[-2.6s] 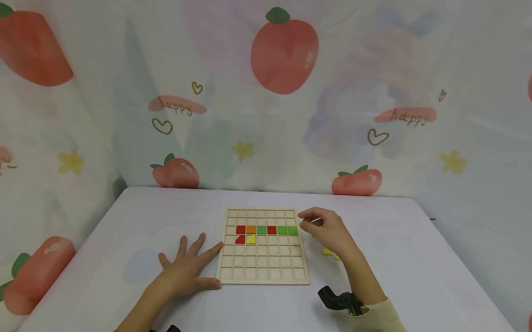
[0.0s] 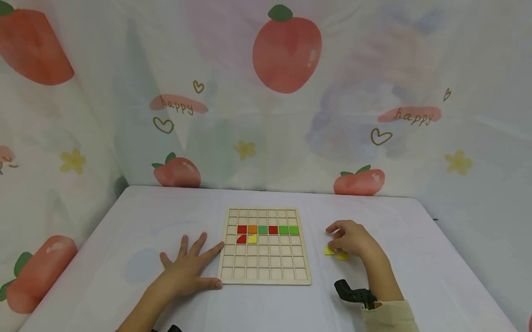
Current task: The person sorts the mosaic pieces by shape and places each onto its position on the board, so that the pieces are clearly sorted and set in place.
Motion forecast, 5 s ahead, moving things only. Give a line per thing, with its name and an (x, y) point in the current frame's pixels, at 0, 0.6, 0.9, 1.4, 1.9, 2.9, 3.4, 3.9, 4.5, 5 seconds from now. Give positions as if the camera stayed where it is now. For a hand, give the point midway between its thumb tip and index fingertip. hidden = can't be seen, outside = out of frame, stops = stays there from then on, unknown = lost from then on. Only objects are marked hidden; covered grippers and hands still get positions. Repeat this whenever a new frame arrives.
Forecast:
yellow quarter-circle mosaic piece: (329, 251) (328, 251) (327, 251) (323, 246) (320, 244) (315, 236) (310, 231) (302, 234) (294, 237) (289, 236)
right hand: (337, 239) (336, 241) (334, 244) (328, 246) (326, 246) (322, 229) (317, 226) (311, 228) (302, 232) (297, 231)

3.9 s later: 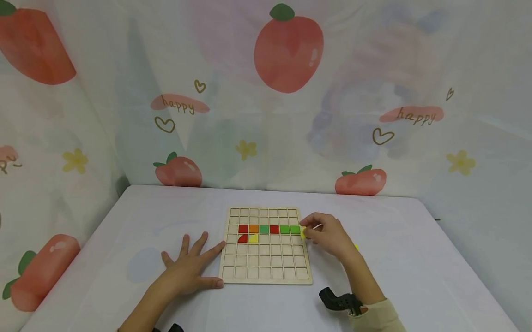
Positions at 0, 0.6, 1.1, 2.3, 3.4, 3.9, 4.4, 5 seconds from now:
yellow quarter-circle mosaic piece: (303, 233) (295, 237) (290, 236) (270, 232) (263, 239) stops
right hand: (312, 228) (303, 231) (298, 231) (279, 227) (273, 235) (274, 236) (273, 238) (279, 228)

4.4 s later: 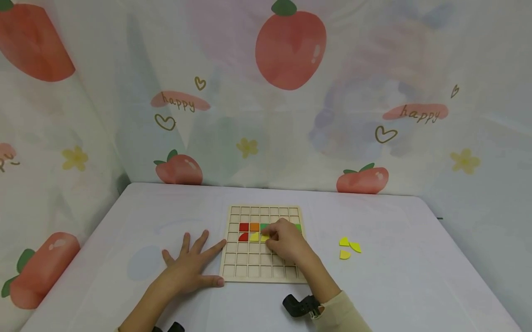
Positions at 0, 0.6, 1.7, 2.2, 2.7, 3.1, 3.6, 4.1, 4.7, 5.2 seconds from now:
right hand: (274, 236) (280, 227) (328, 223) (340, 220) (350, 219) (352, 225) (351, 237) (350, 240) (348, 240) (345, 231)

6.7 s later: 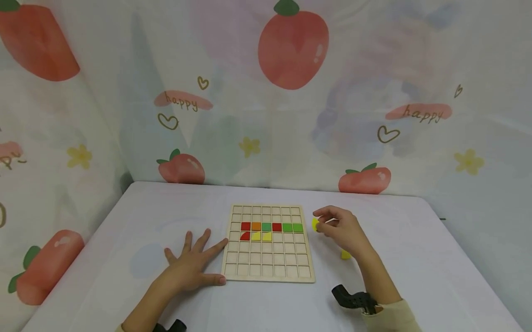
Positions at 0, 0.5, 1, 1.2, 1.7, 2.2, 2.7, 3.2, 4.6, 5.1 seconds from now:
yellow quarter-circle mosaic piece: (316, 224) (305, 220) (297, 223) (297, 223) (292, 225) (286, 230) (281, 235) (279, 236) stops
right hand: (325, 219) (314, 215) (306, 218) (305, 218) (300, 221) (295, 226) (291, 230) (288, 233) (290, 235) (293, 232)

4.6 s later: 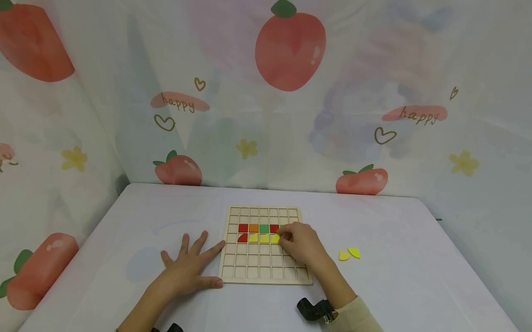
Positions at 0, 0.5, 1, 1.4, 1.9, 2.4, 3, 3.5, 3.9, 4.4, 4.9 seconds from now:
right hand: (288, 236) (290, 233) (309, 225) (328, 227) (337, 227) (343, 227) (348, 227) (351, 229) (352, 234) (348, 243) (344, 249)

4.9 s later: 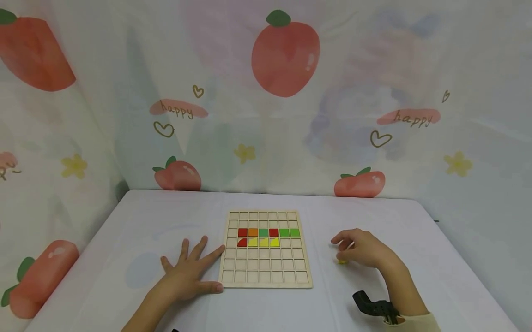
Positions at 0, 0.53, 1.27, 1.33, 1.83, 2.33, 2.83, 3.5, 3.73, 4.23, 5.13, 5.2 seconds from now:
yellow quarter-circle mosaic piece: (342, 260) (340, 259) (336, 260) (335, 260) (334, 258) (331, 256) (326, 245) (308, 230) (302, 233) (298, 238) (292, 243) (291, 243)
right hand: (343, 251) (345, 254) (343, 256) (343, 256) (341, 258) (340, 257) (335, 241) (318, 227) (312, 229) (307, 234) (301, 240) (301, 240)

